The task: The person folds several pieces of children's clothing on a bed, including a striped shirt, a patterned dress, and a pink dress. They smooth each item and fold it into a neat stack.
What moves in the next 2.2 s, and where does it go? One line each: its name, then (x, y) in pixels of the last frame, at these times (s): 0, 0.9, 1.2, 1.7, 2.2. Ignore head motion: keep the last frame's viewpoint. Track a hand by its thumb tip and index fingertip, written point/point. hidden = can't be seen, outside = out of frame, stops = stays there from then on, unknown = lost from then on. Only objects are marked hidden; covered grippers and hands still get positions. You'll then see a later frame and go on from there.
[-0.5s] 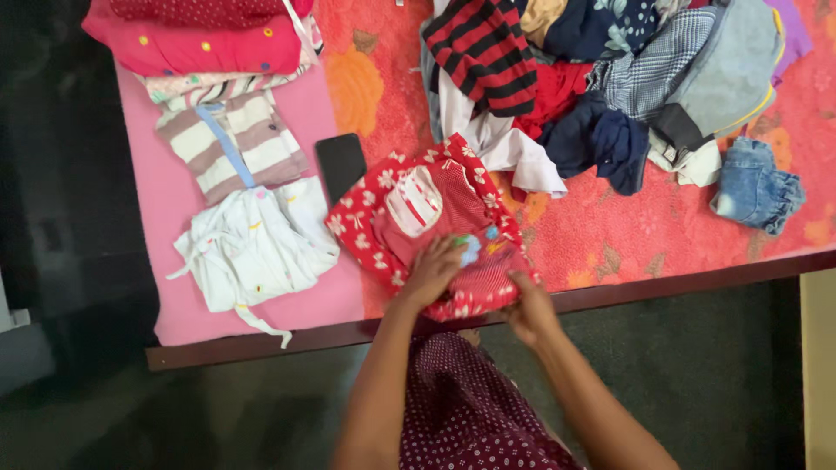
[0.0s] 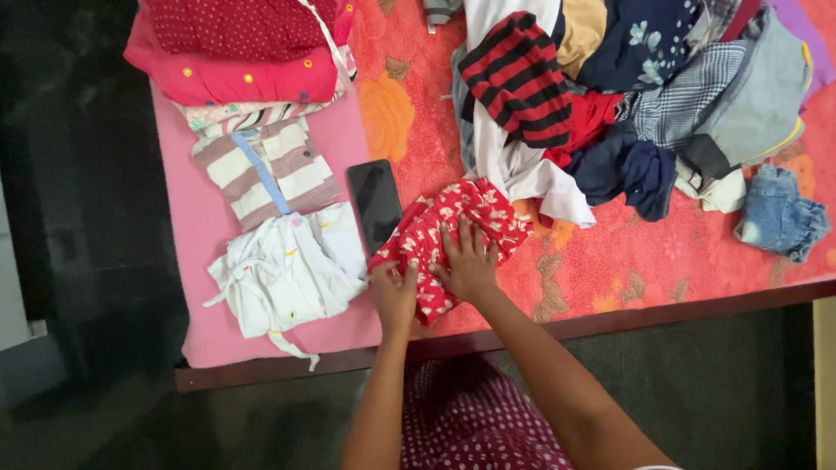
red dress with white bow print: (451, 242) (339, 25) outside outside (262, 60)
left hand: (415, 267)/(388, 261) (256, 10)/outside outside outside (215, 48)/(178, 56)
right hand: (430, 258)/(444, 213) (418, 52)/(426, 49) outside (317, 3)/(326, 2) (301, 46)/(359, 33)

